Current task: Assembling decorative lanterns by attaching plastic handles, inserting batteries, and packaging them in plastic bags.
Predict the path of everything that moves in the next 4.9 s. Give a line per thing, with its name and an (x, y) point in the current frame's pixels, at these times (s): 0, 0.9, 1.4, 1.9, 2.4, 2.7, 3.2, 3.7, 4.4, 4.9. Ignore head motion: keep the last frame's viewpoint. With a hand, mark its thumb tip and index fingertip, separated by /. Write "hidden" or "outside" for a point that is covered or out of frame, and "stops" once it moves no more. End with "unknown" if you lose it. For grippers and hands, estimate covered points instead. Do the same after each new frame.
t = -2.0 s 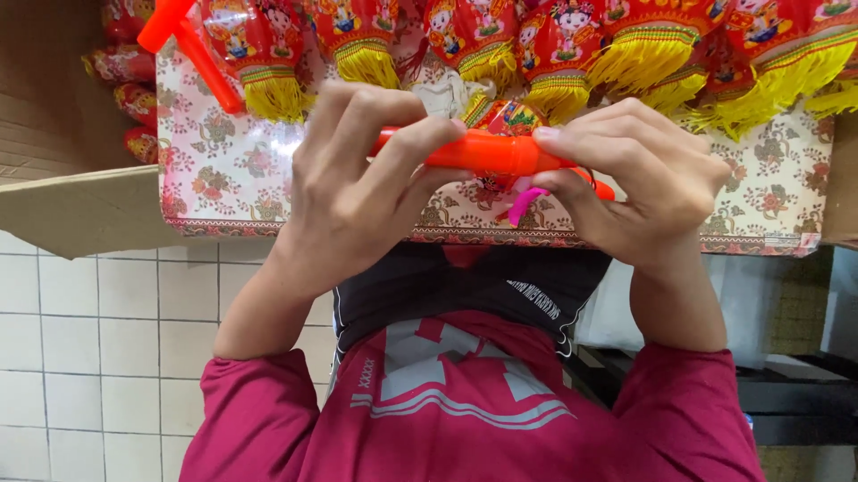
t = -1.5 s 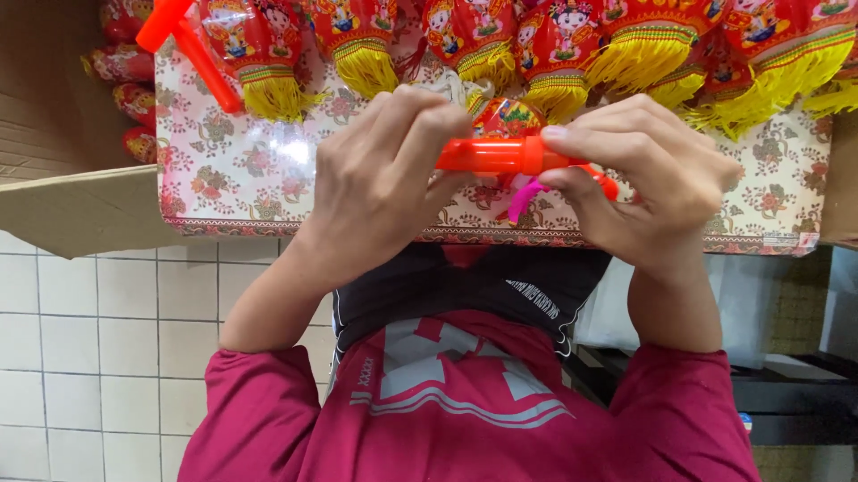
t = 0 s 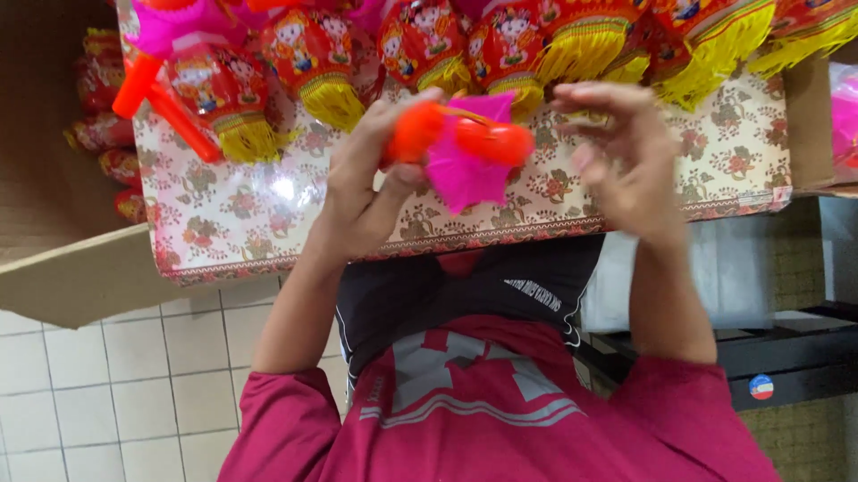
red lantern with pink roof: (472, 150) (524, 103) (526, 107) (525, 109) (520, 114) (516, 116) (484, 144) (499, 162) stops
orange plastic handle tube: (413, 134) (365, 75) (375, 94) (375, 87) (367, 92) (357, 90) (277, 105) (391, 148) (422, 170) (442, 75)
orange handle cap: (429, 120) (370, 22) (384, 48) (383, 39) (372, 49) (361, 46) (323, 70) (440, 135) (467, 160) (477, 74)
left hand: (416, 166)/(430, 103) (364, 103)/(395, 97) (370, 106)/(411, 83) (369, 104)/(404, 107) (355, 101)/(399, 108) (345, 104)/(391, 114) (324, 111)/(282, 81) (423, 152)/(388, 142) (440, 198)/(423, 147) (440, 91)/(444, 50)
right hand: (576, 143)/(580, 97) (544, 173)/(562, 58) (537, 177)/(567, 65) (538, 178)/(569, 65) (529, 181)/(555, 71) (526, 184)/(551, 68) (480, 203)/(502, 101) (503, 157)/(499, 111) (444, 178)/(462, 144) (460, 89)/(490, 76)

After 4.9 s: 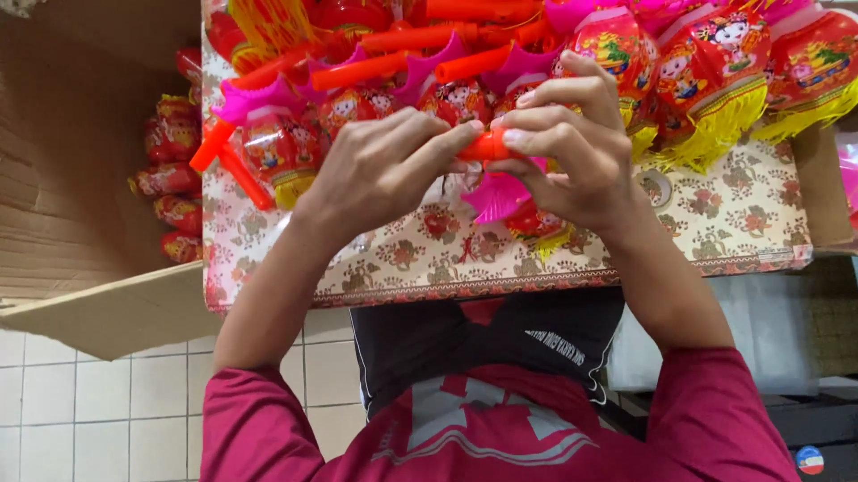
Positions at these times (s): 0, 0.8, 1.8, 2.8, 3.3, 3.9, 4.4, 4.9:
orange plastic handle tube: (472, 146) (468, 177) (464, 171) (459, 189) (529, 194) (611, 178) (599, 192) (517, 114)
orange handle cap: (501, 143) (497, 179) (494, 169) (492, 185) (552, 138) stops
blue and white battery: hidden hidden hidden hidden (669, 179) (640, 195) stops
left hand: (470, 157)/(474, 126) (482, 192)/(467, 166) (457, 177)/(471, 155) (474, 193)/(479, 179) (528, 209)/(526, 186) (624, 188)/(617, 162) (616, 195)/(615, 197) (541, 143)/(497, 96)
right hand: (487, 157)/(513, 148) (478, 187)/(496, 167) (483, 170)/(487, 166) (475, 197)/(478, 172) (741, 174)/(732, 153) (642, 211)/(665, 184) (633, 240)/(610, 206) (651, 210)/(666, 208)

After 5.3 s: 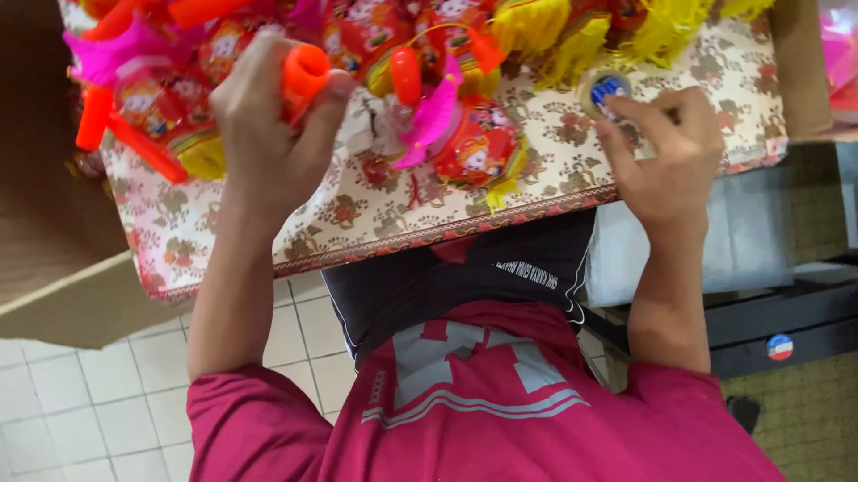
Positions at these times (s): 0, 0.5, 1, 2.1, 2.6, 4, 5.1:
orange plastic handle tube: (302, 80) (383, 54) (369, 78) (373, 75) (296, 64) (306, 77) (307, 56)
orange handle cap: (485, 51) (480, 52) (462, 56) (450, 99) (340, 31) (356, 59) (364, 40)
left hand: (344, 72)/(319, 85) (405, 59)/(386, 36) (401, 88)/(382, 50) (394, 85)/(388, 55) (303, 61)/(311, 51) (344, 93)/(332, 47) (257, 45)/(291, 69)
right hand: (598, 119)/(614, 100) (492, 57)/(489, 52) (465, 45)/(481, 39) (450, 75)/(425, 77) (343, 47)/(349, 18) (350, 69)/(347, 44) (360, 59)/(364, 29)

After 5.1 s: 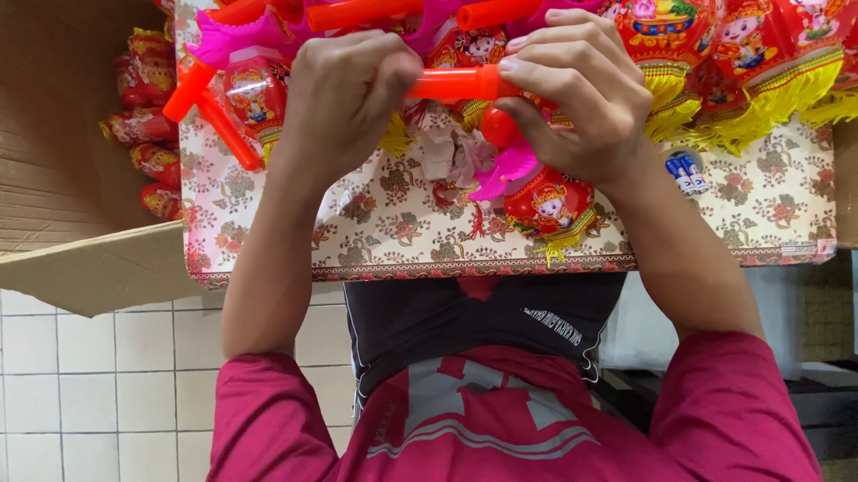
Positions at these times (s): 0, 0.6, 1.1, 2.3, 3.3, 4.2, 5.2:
red lantern with pink roof: (543, 195) (543, 195) (543, 195) (543, 195) (545, 184) (450, 64) (464, 87)
orange plastic handle tube: (440, 84) (452, 76) (453, 83) (465, 86) (472, 103) (357, 35) (373, 71)
orange handle cap: (500, 82) (529, 78) (539, 90) (541, 92) (530, 90) hidden hidden
crumpled white tissue: (452, 153) (452, 153) (452, 153) (452, 153) (452, 153) (452, 153) (499, 168)
left hand: (412, 68)/(406, 90) (417, 52)/(424, 82) (434, 86)/(450, 33) (472, 99)/(457, 65) (460, 115)/(453, 113) (374, 41)/outside (406, 85)/(411, 35)
right hand: (492, 97)/(503, 72) (523, 98)/(534, 64) (534, 113)/(548, 72) (536, 109)/(548, 79) (523, 215)/(579, 153) (520, 145)/(509, 125) (485, 181)/(498, 186)

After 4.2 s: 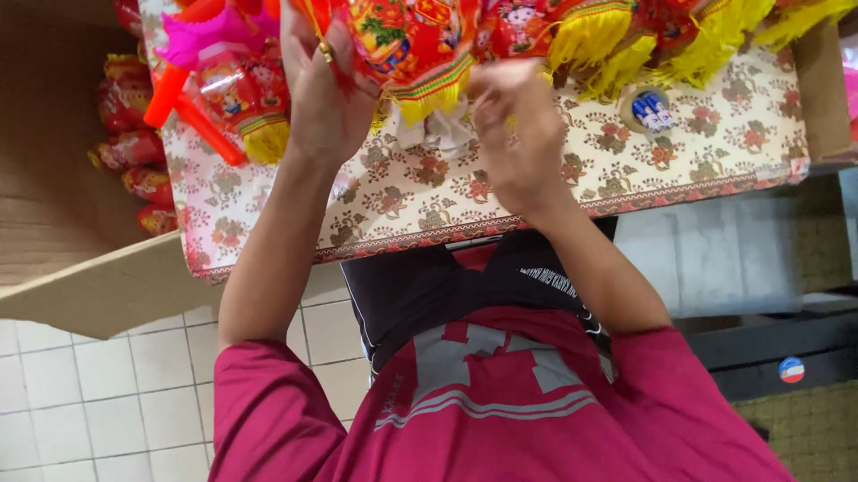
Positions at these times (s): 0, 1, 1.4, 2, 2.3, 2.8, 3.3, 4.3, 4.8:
red lantern with pink roof: (413, 37) (422, 53) (489, 67) (493, 62) (486, 59) (491, 51) (492, 60) (511, 80) (514, 81)
orange plastic handle tube: (319, 20) (335, 46) (402, 46) (392, 56) (388, 54) (399, 54) (384, 49) (403, 66) (400, 69)
orange handle cap: hidden hidden hidden outside outside outside (348, 4) (368, 21) (364, 27)
crumpled white tissue: (432, 129) (473, 134) (582, 38) (640, 55) (573, 78) (568, 54) (571, 70) (589, 77) (599, 82)
left hand: (335, 22)/outside (367, 54)/(367, 8) (479, 124)/(447, 56) (471, 112)/(433, 51) (469, 116)/(432, 45) (480, 119)/(450, 62) (475, 134)/(443, 51) (485, 158)/(464, 78) (489, 157)/(464, 69)
right hand: (484, 100)/(473, 84) (462, 147)/(476, 152) (577, 61)/(625, 0) (639, 20)/(701, 5) (613, 84)/(596, 83) (529, 66)/(555, 3) (600, 74)/(563, 8) (599, 73)/outside (622, 119)/(624, 1)

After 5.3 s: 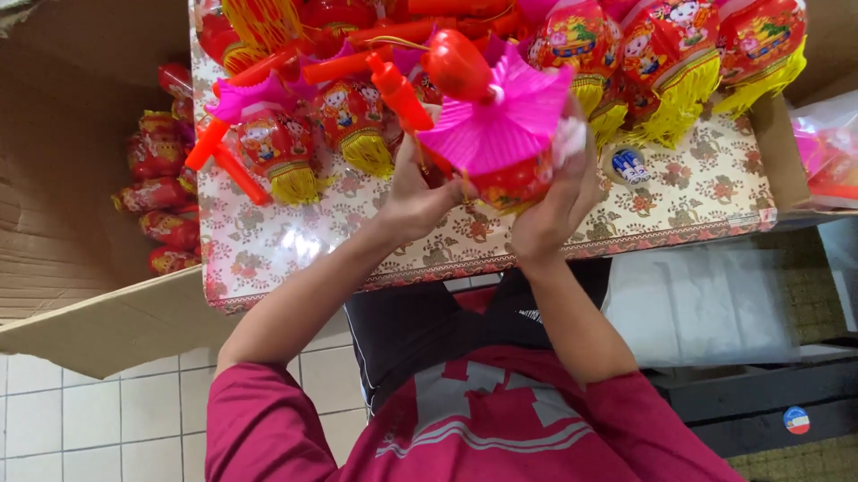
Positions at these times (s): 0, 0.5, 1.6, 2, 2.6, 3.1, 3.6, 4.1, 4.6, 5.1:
red lantern with pink roof: (501, 134) (514, 127) (511, 144) (500, 133) (489, 115) (472, 105) (491, 130) (495, 142) (499, 147) (506, 176)
orange plastic handle tube: (409, 110) (425, 105) (414, 135) (399, 114) (395, 86) (396, 87) (399, 117) (411, 109) (411, 100) (428, 119)
orange handle cap: (383, 74) (402, 66) (388, 109) (372, 80) (369, 51) (371, 55) (374, 89) (391, 73) (397, 75) (416, 86)
crumpled white tissue: (568, 139) (589, 129) (576, 113) (570, 106) (575, 90) (515, 154) (533, 128) (552, 101) (570, 131) (549, 135)
left hand: (484, 184)/(471, 123) (497, 193)/(476, 128) (496, 180)/(474, 140) (484, 182)/(442, 113) (473, 189)/(442, 111) (483, 179)/(469, 140) (426, 137)/(429, 137) (473, 205)/(461, 131) (488, 218)/(473, 118) (489, 203)/(472, 137)
right hand: (580, 152)/(565, 96) (607, 141)/(592, 94) (534, 134)/(568, 68) (581, 122)/(568, 59) (586, 94)/(591, 61) (541, 146)/(526, 131) (570, 125)/(536, 53) (560, 133)/(531, 69) (586, 157)/(575, 79) (564, 164)/(542, 93)

